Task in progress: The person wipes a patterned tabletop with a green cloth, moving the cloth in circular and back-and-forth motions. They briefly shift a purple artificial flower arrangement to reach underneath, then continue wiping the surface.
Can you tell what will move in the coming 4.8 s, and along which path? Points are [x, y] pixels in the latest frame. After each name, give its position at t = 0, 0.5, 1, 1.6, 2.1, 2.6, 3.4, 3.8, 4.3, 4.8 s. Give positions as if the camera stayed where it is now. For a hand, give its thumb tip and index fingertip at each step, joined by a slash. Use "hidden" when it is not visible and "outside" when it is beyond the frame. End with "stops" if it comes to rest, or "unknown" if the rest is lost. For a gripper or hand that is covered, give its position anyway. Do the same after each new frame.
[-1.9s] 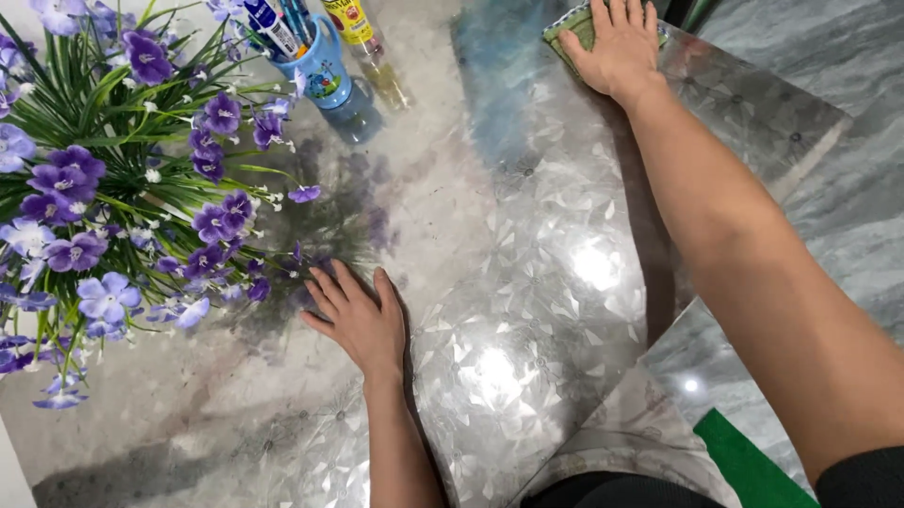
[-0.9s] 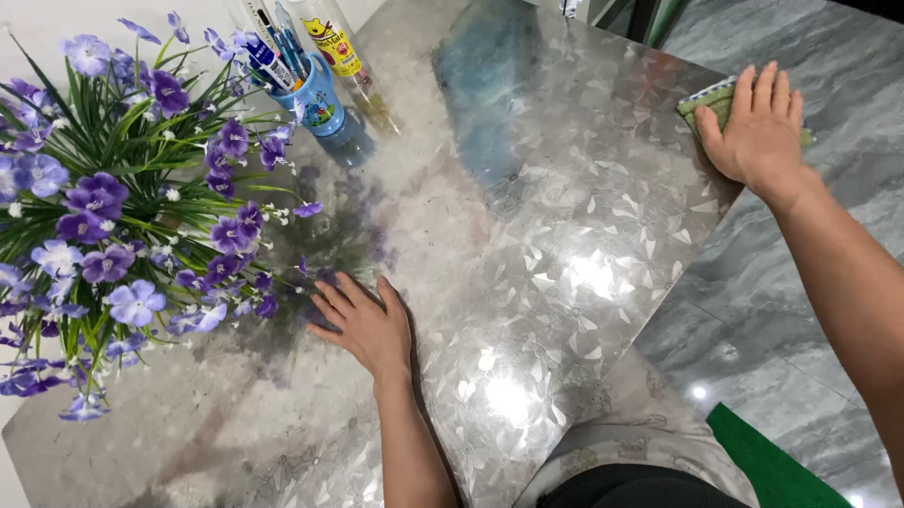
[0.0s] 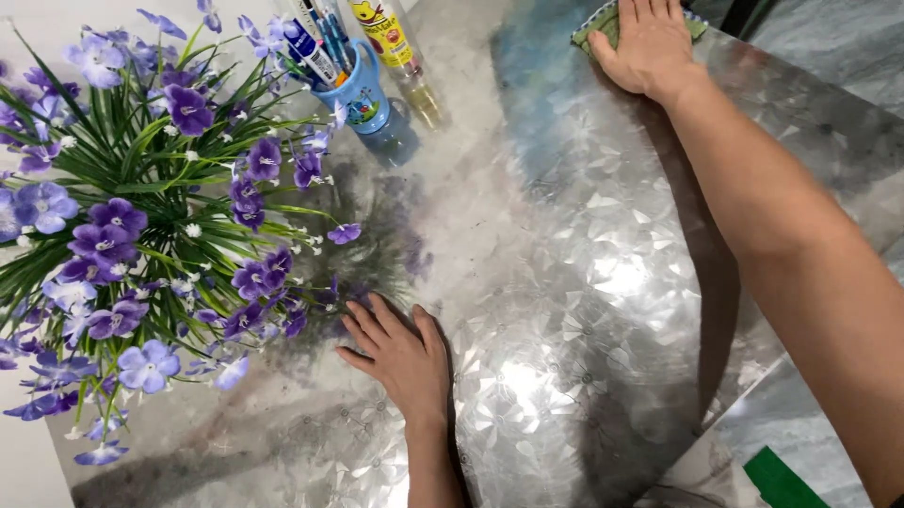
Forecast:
green folded cloth: [636, 30] [536, 86] [438, 142] [437, 153] [504, 70] outside [429, 181] [464, 186] [576, 23] outside
left hand: [420, 312]/[374, 299] [422, 309]/[375, 298] [418, 302]/[372, 293] [412, 300]/[366, 293] [416, 299]/[369, 290] [412, 296]/[367, 287] [405, 292]/[359, 286] [409, 292]/[363, 285] stops

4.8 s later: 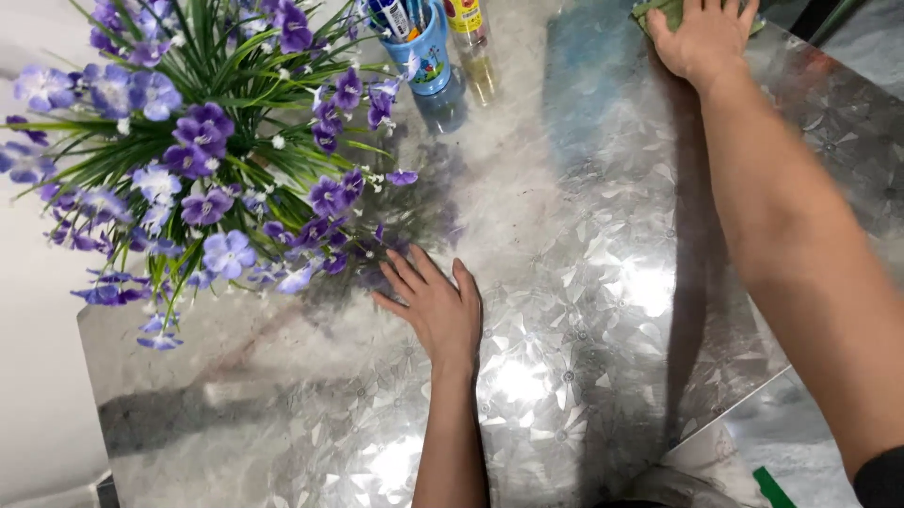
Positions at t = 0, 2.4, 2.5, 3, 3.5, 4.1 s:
green folded cloth: [695, 16] hidden [705, 42] [864, 157] [864, 171] [722, 59]

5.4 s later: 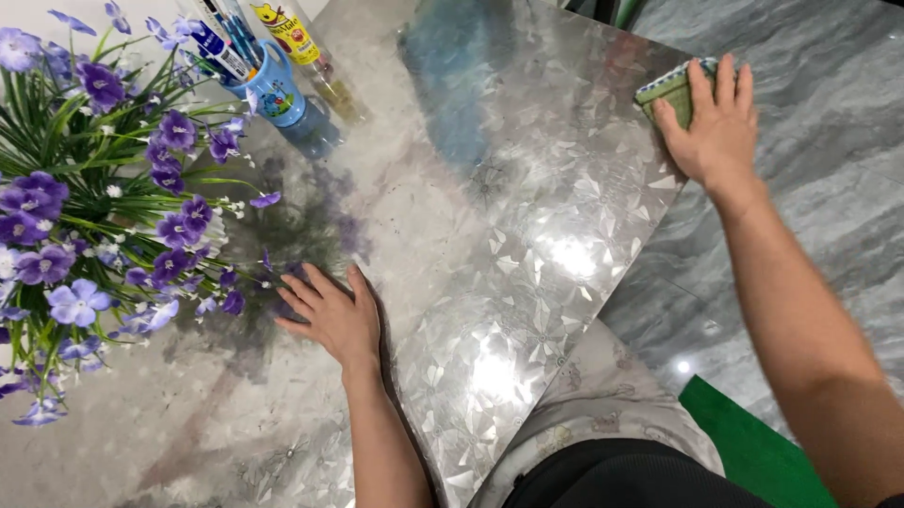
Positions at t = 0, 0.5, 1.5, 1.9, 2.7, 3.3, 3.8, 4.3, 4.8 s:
green folded cloth: [689, 96] [637, 203] [689, 127] [644, 136] [470, 48] [542, 137] [620, 194] [493, 145] [380, 105]
right hand: [658, 106]/[694, 65] [607, 219]/[650, 167] [656, 138]/[696, 92] [603, 153]/[624, 98] [436, 68]/[450, 21] [515, 169]/[512, 112] [588, 230]/[587, 166] [467, 179]/[462, 122] [356, 134]/[352, 86]

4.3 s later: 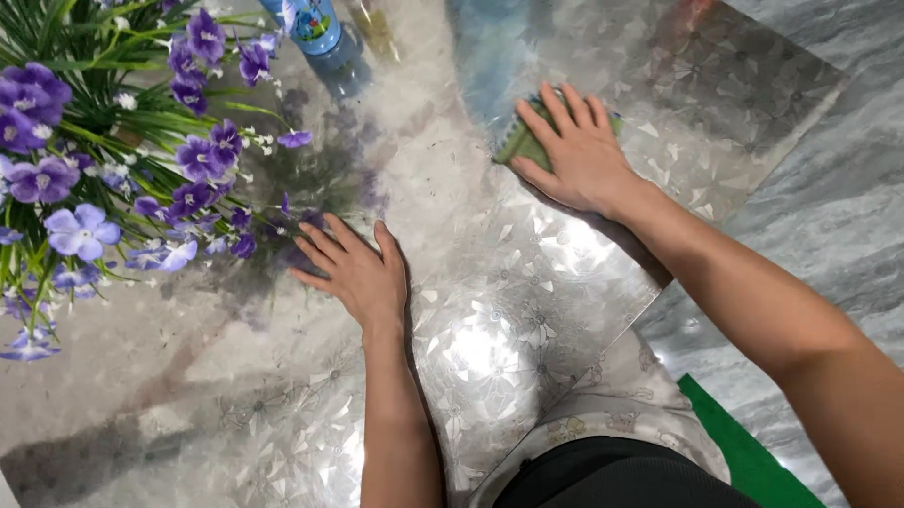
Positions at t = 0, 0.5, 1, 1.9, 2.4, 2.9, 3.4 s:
green folded cloth: [551, 133] [430, 65] [450, 168] [468, 262] [351, 166] [375, 230] [461, 404]
left hand: [380, 226]/[329, 217] [362, 226]/[311, 217] [344, 230]/[292, 222] [342, 246]/[290, 242] [344, 250]/[291, 247] [331, 252]/[292, 243] [313, 262]/[293, 250]
right hand: [518, 163]/[521, 102] [398, 90]/[402, 36] [431, 199]/[422, 138] [451, 294]/[431, 235] [328, 196]/[316, 143] [360, 266]/[341, 212] [457, 445]/[422, 385]

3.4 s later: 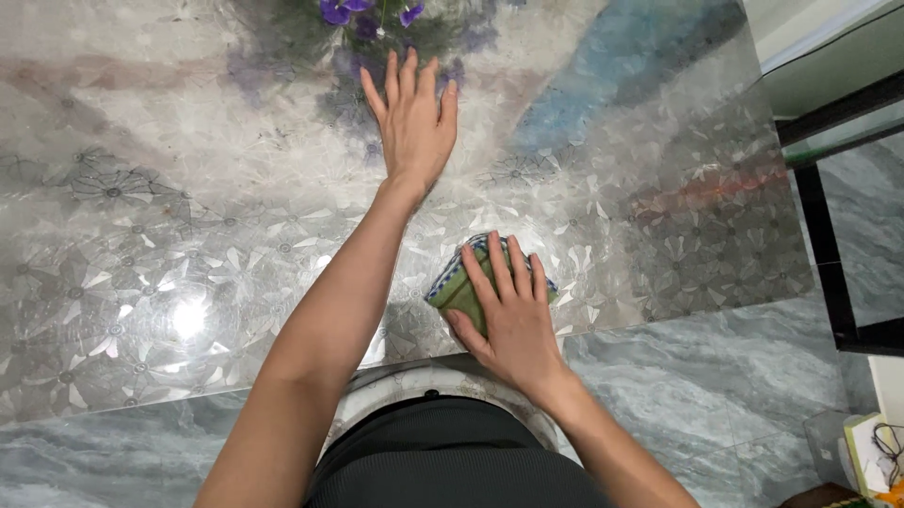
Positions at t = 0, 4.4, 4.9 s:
green folded cloth: [483, 282] [446, 84] [436, 85]
right hand: [447, 312]/[466, 245] [410, 94]/[430, 48] [398, 96]/[419, 49]

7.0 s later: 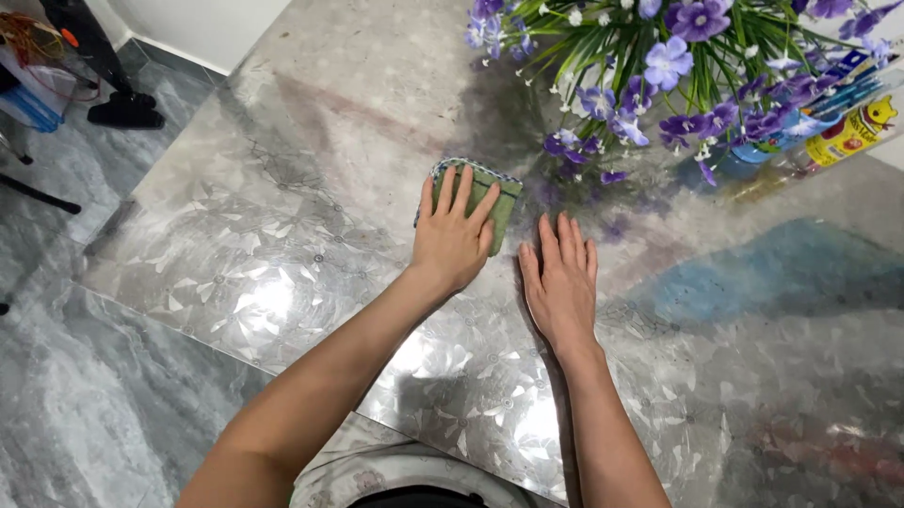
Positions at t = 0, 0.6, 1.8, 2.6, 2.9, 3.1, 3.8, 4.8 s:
green folded cloth: [470, 205] [349, 94] [439, 138] [392, 124] [277, 85] [269, 81] [362, 128] [395, 156]
left hand: [491, 220]/[498, 183] [376, 95]/[358, 61] [468, 145]/[456, 112] [419, 128]/[401, 95] [305, 84]/[277, 54] [295, 77]/[265, 49] [394, 126]/[369, 95] [427, 164]/[404, 127]

